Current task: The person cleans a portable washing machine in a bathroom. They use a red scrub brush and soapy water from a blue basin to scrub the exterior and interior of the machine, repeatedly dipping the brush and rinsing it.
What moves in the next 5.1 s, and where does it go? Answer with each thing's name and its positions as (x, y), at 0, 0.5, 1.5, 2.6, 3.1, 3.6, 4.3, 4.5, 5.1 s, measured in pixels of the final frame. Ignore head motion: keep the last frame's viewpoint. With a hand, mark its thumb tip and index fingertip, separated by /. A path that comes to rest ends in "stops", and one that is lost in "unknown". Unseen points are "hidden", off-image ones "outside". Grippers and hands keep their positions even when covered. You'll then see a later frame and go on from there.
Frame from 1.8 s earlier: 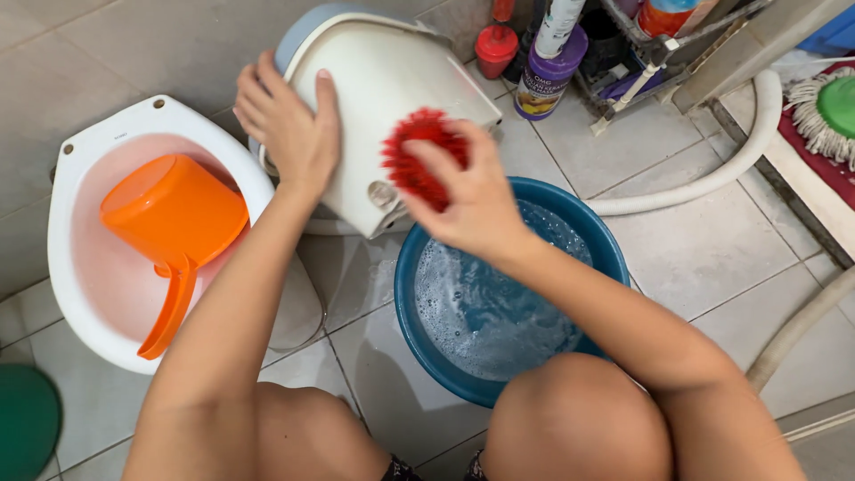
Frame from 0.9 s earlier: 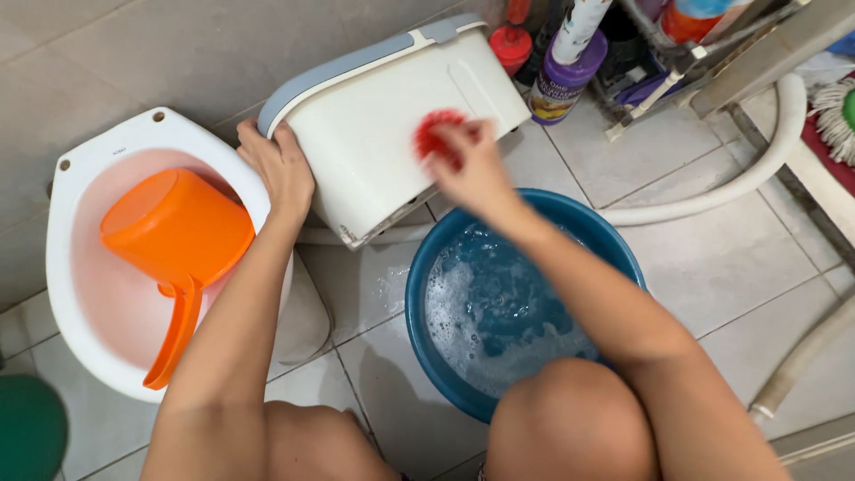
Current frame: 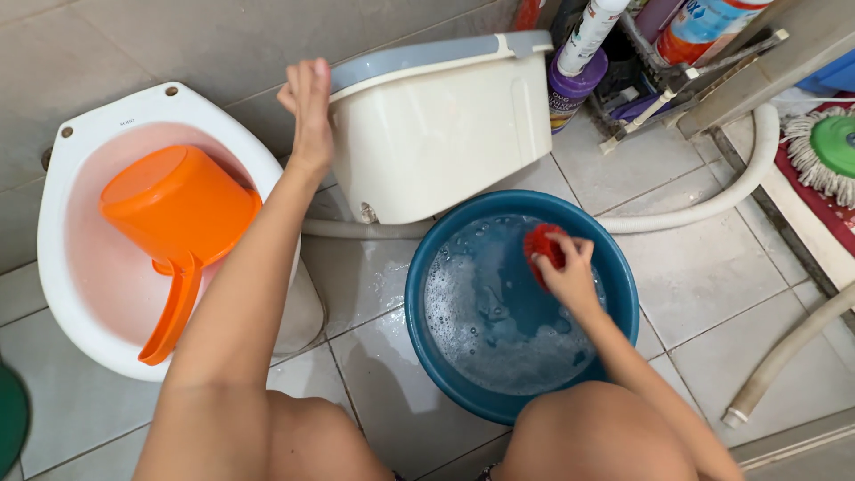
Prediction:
white and grey spin bucket (portable washer): (438, 127) (436, 144) (423, 144) (432, 91) (421, 113) (422, 136) (448, 164) (448, 163) (456, 181)
red scrub brush: (544, 251) (535, 280) (516, 310) stops
blue plastic basin: (521, 307) (521, 307) (521, 307) (521, 307) (521, 307) (521, 307) (522, 318) (516, 325) (461, 354)
left hand: (323, 72)/(328, 80) (319, 107)/(302, 103) (336, 134)/(329, 126) (319, 77)/(284, 40) unknown
right hand: (534, 259)/(547, 236) (525, 285)/(538, 264) (490, 19)/(514, 48) (549, 30)/(564, 14) (510, 87)/(527, 49) (514, 97)/(524, 75) (585, 250)/(607, 255) (579, 256)/(595, 255) (490, 258)/(506, 249)

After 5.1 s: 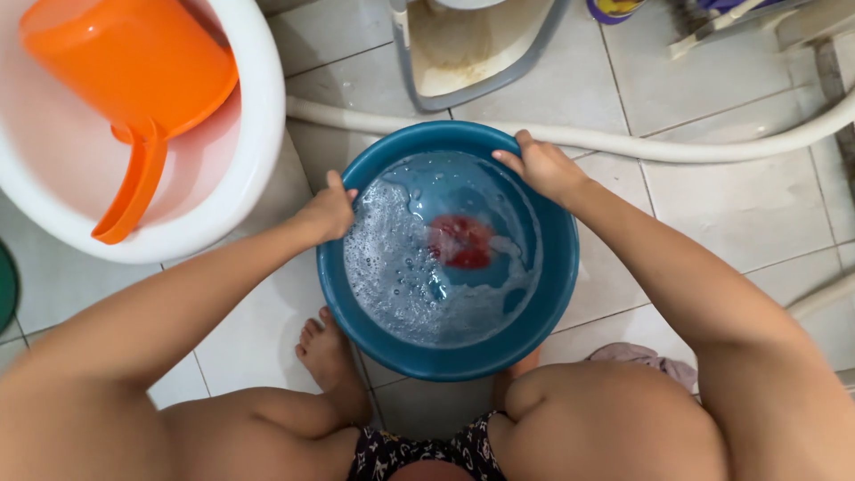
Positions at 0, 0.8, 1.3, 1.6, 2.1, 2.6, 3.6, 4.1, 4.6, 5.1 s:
white and grey spin bucket (portable washer): (478, 40) (478, 40) (478, 40) (478, 40) outside outside outside outside outside outside
red scrub brush: (460, 240) (453, 219) (447, 223) (514, 59) outside outside (446, 203) (464, 71) (500, 53) (443, 96)
left hand: (352, 190)/(338, 190) (400, 236)/(416, 210) (415, 168)/(427, 149) outside outside outside outside outside outside outside
right hand: (498, 154)/(518, 148) (450, 269)/(435, 229) (456, 240)/(439, 196) (551, 22)/(491, 27) outside outside (447, 230)/(437, 189) (456, 79)/(465, 56) (470, 89)/(474, 60) (450, 113)/(452, 81)

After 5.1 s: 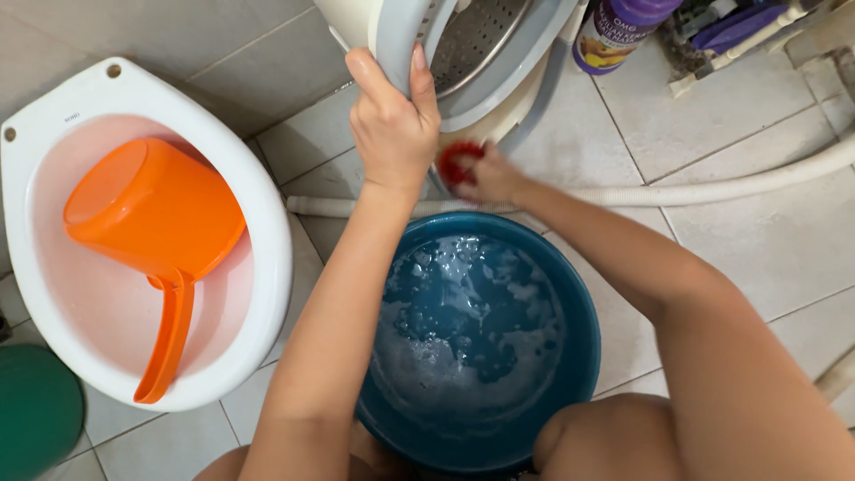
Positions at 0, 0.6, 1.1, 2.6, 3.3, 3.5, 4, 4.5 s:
white and grey spin bucket (portable washer): (468, 69) (474, 67) (472, 61) (437, 76) (442, 73) (442, 72) (432, 72) (419, 65)
red scrub brush: (461, 164) (502, 140) (499, 139) (438, 161) (443, 157) (454, 147) (485, 123) (428, 163)
left hand: (417, 51)/(377, 50) (427, 50)/(383, 49) (428, 55)/(381, 53) (360, 99)/(336, 94) (374, 96)/(346, 97) (378, 93)/(349, 95) (371, 108)/(346, 108) (356, 111)/(332, 107)
right hand: (470, 179)/(467, 146) (490, 174)/(493, 137) (501, 158)/(505, 122) (442, 167)/(448, 137) (462, 149)/(460, 121) (467, 150)/(461, 116) (474, 146)/(475, 117) (419, 150)/(423, 135)

